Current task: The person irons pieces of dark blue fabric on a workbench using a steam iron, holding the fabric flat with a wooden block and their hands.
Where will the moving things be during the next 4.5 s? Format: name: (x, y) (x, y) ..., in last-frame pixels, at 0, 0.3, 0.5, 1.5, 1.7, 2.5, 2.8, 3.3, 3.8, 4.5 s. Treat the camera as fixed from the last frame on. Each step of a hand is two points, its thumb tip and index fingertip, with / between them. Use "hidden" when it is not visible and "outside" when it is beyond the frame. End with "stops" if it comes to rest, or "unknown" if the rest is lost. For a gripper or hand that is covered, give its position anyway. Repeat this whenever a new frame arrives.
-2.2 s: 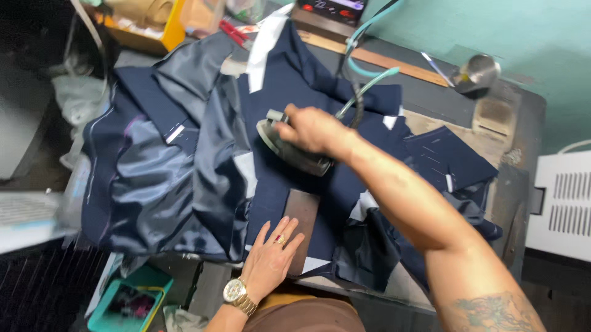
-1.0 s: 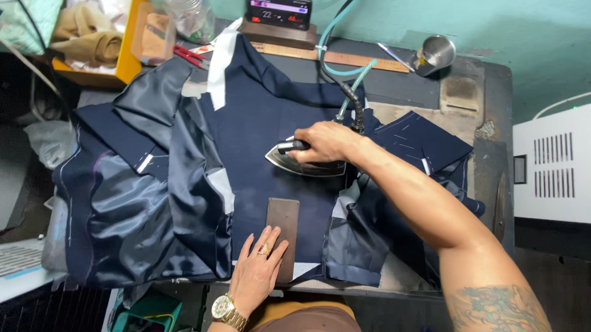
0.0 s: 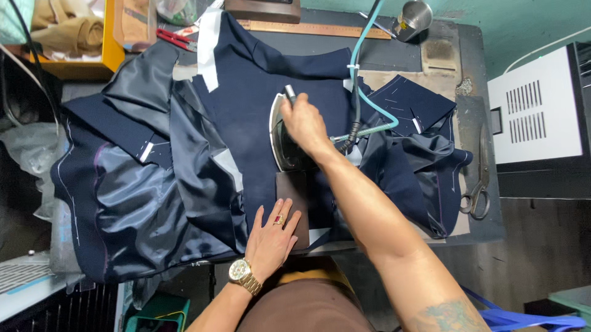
steam iron: (293, 136) (290, 133) (289, 131) (295, 116) (295, 116) (295, 116) (295, 116) (295, 116) (295, 116) (289, 103)
dark blue lined jacket: (263, 157) (263, 157) (263, 157) (263, 157) (264, 148) (257, 154) (260, 148) (255, 144) (264, 144) (264, 144)
left hand: (295, 236)/(298, 213) (297, 234)/(299, 210) (297, 232)/(299, 208) (230, 128)/(236, 115) (231, 93)/(242, 84) (247, 60)/(253, 49) (254, 105)/(259, 96) (232, 84)/(235, 64) (303, 211)/(294, 186) (305, 209)/(294, 178)
right hand: (283, 100)/(296, 110) (290, 98)/(300, 106) (288, 96)/(299, 104) (410, 71)/(409, 72) (376, 108)/(379, 114) (333, 61)/(338, 40) (359, 86)/(359, 84) (336, 82)/(338, 72) (313, 94)/(315, 79) (284, 65)/(298, 79)

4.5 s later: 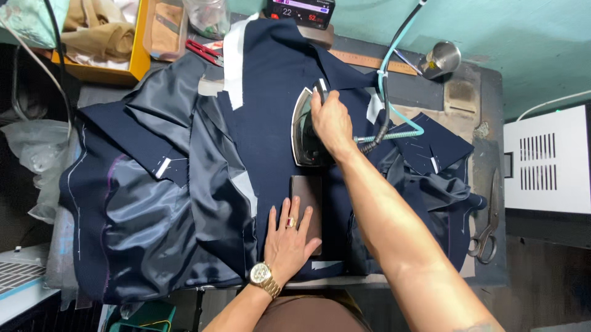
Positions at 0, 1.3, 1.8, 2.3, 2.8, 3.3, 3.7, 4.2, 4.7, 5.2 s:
steam iron: (313, 129) (316, 125) (305, 130) (307, 129) (316, 125) (292, 135) (290, 109) (322, 140) (326, 131) (339, 113)
smooth grey-brown wooden block: (306, 215) (306, 215) (306, 215) (306, 215) (306, 215) (306, 215) (306, 215) (306, 215) (306, 215) (305, 172)
left hand: (319, 240)/(311, 207) (314, 256)/(310, 222) (311, 228)/(304, 197) (318, 255)/(313, 222) (317, 245)/(311, 212) (319, 245)/(311, 211) (317, 244)/(310, 211) (318, 245)/(311, 210) (318, 244)/(311, 210) (321, 193)/(313, 163)
right hand: (315, 93)/(326, 106) (317, 86)/(323, 101) (325, 118)/(320, 119) (319, 110)/(315, 113) (316, 86)/(324, 97) (281, 125)/(300, 117) (277, 80)/(296, 86) (316, 129)/(333, 122) (319, 123)/(333, 117) (334, 93)/(349, 95)

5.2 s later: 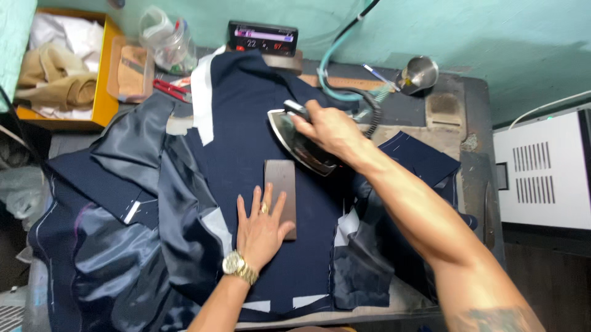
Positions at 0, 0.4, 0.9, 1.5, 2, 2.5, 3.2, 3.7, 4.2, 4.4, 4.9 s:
steam iron: (305, 140) (450, 164) (466, 114) (455, 120) stops
smooth grey-brown wooden block: (280, 199) (284, 161) (284, 152) (281, 145) stops
left hand: (294, 223)/(284, 192) (296, 187)/(288, 161) (298, 181)/(288, 158) (297, 175)/(288, 152) (267, 246)/(274, 231) (249, 305)/(251, 294) (349, 230)/(348, 222) (342, 222)/(339, 219) (305, 205)/(301, 204) (283, 210)/(278, 196) (318, 235)/(323, 219)
right hand: (294, 122)/(313, 121) (465, 119)/(475, 131) (476, 76)/(490, 90) (466, 129)/(472, 112) (421, 188)/(422, 182) (372, 292)/(383, 284) (357, 275)/(371, 270) (394, 240)/(395, 227) (411, 161)/(411, 151) (393, 175)/(402, 154) (388, 231)/(398, 219)

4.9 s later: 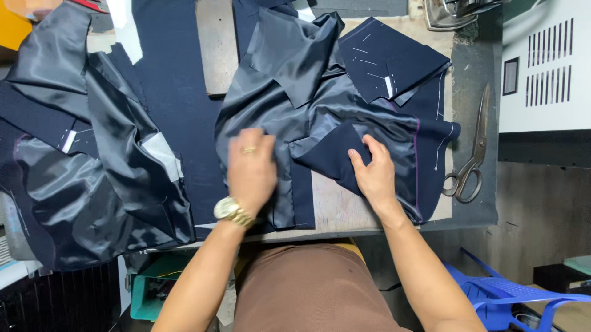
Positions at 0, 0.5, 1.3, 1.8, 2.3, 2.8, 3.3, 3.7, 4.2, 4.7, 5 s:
dark blue lined jacket: (222, 115) (228, 112) (225, 115) (228, 118) (232, 112) (236, 128) (235, 127) (237, 132) (237, 120) (248, 116) (245, 118)
left hand: (271, 158)/(273, 139) (234, 119)/(212, 104) (229, 170)/(229, 166) (229, 220)/(229, 216) (232, 135)/(217, 135) (299, 160)/(308, 150) (247, 256)/(251, 244) (208, 255)/(204, 241) (159, 260)/(163, 250) (21, 139)/outside (17, 146)/outside
right hand: (353, 149)/(365, 135) (301, 141)/(301, 132) (256, 237)/(250, 229) (274, 230)/(274, 221) (272, 218)/(267, 208) (331, 225)/(348, 213) (311, 221)/(324, 210) (311, 223)/(322, 213) (312, 218)/(327, 210) (322, 209)/(337, 208) (317, 211)/(332, 211)

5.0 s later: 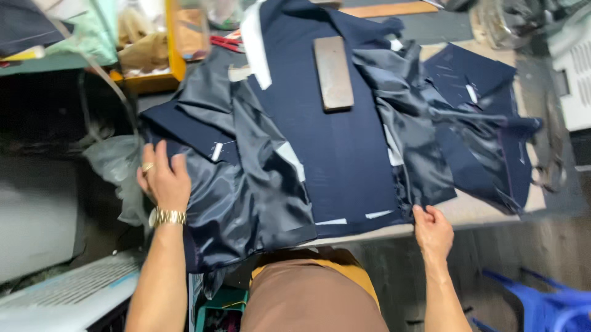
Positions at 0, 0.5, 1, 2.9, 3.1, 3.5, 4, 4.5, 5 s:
thick dark brown wooden block: hidden hidden hidden hidden (204, 280) (406, 219) (426, 221) (438, 216) (441, 212)
left hand: (180, 155)/(164, 142) (167, 199)/(182, 190) (198, 213)/(207, 200) unknown
right hand: (415, 208)/(426, 209) (419, 205)/(423, 209) (418, 204)/(427, 205) (421, 209)/(429, 206) (418, 210)/(424, 206) (418, 211)/(422, 206) (445, 193)/(452, 184) (456, 205)/(454, 195) (496, 204)/(494, 199)

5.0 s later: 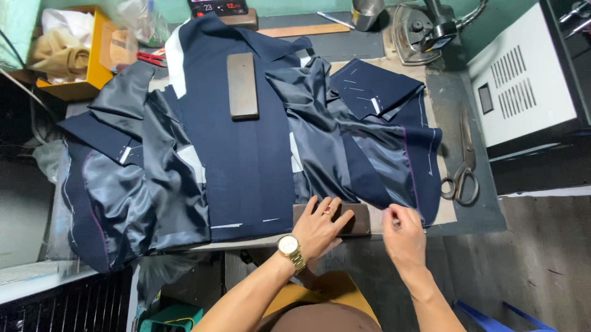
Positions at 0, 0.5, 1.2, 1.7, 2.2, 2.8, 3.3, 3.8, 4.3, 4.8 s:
smooth grey-brown wooden block: (243, 86) (243, 86) (244, 82) (250, 124) (254, 149) (254, 149) (254, 149) (259, 152) (183, 226) (179, 227)
dark blue lined jacket: (248, 138) (248, 138) (248, 138) (248, 138) (243, 140) (233, 147) (236, 146) (236, 146) (244, 144) (244, 144)
left hand: (338, 237)/(349, 211) (183, 237)/(192, 223) (247, 97)/(222, 77) (250, 135)/(240, 109) (182, 240)/(185, 227) (147, 238)/(149, 235) (188, 209)/(191, 209) (246, 171)/(246, 146) (167, 242)/(181, 220) (178, 241)/(187, 215)
right hand: (384, 214)/(384, 208) (328, 234)/(333, 218) (240, 258)/(240, 257) (257, 269)/(257, 271) (198, 244)/(201, 240) (142, 255)/(149, 248) (222, 244)/(247, 248) (195, 238)/(197, 248) (190, 246)/(200, 245) (242, 279)/(252, 278)

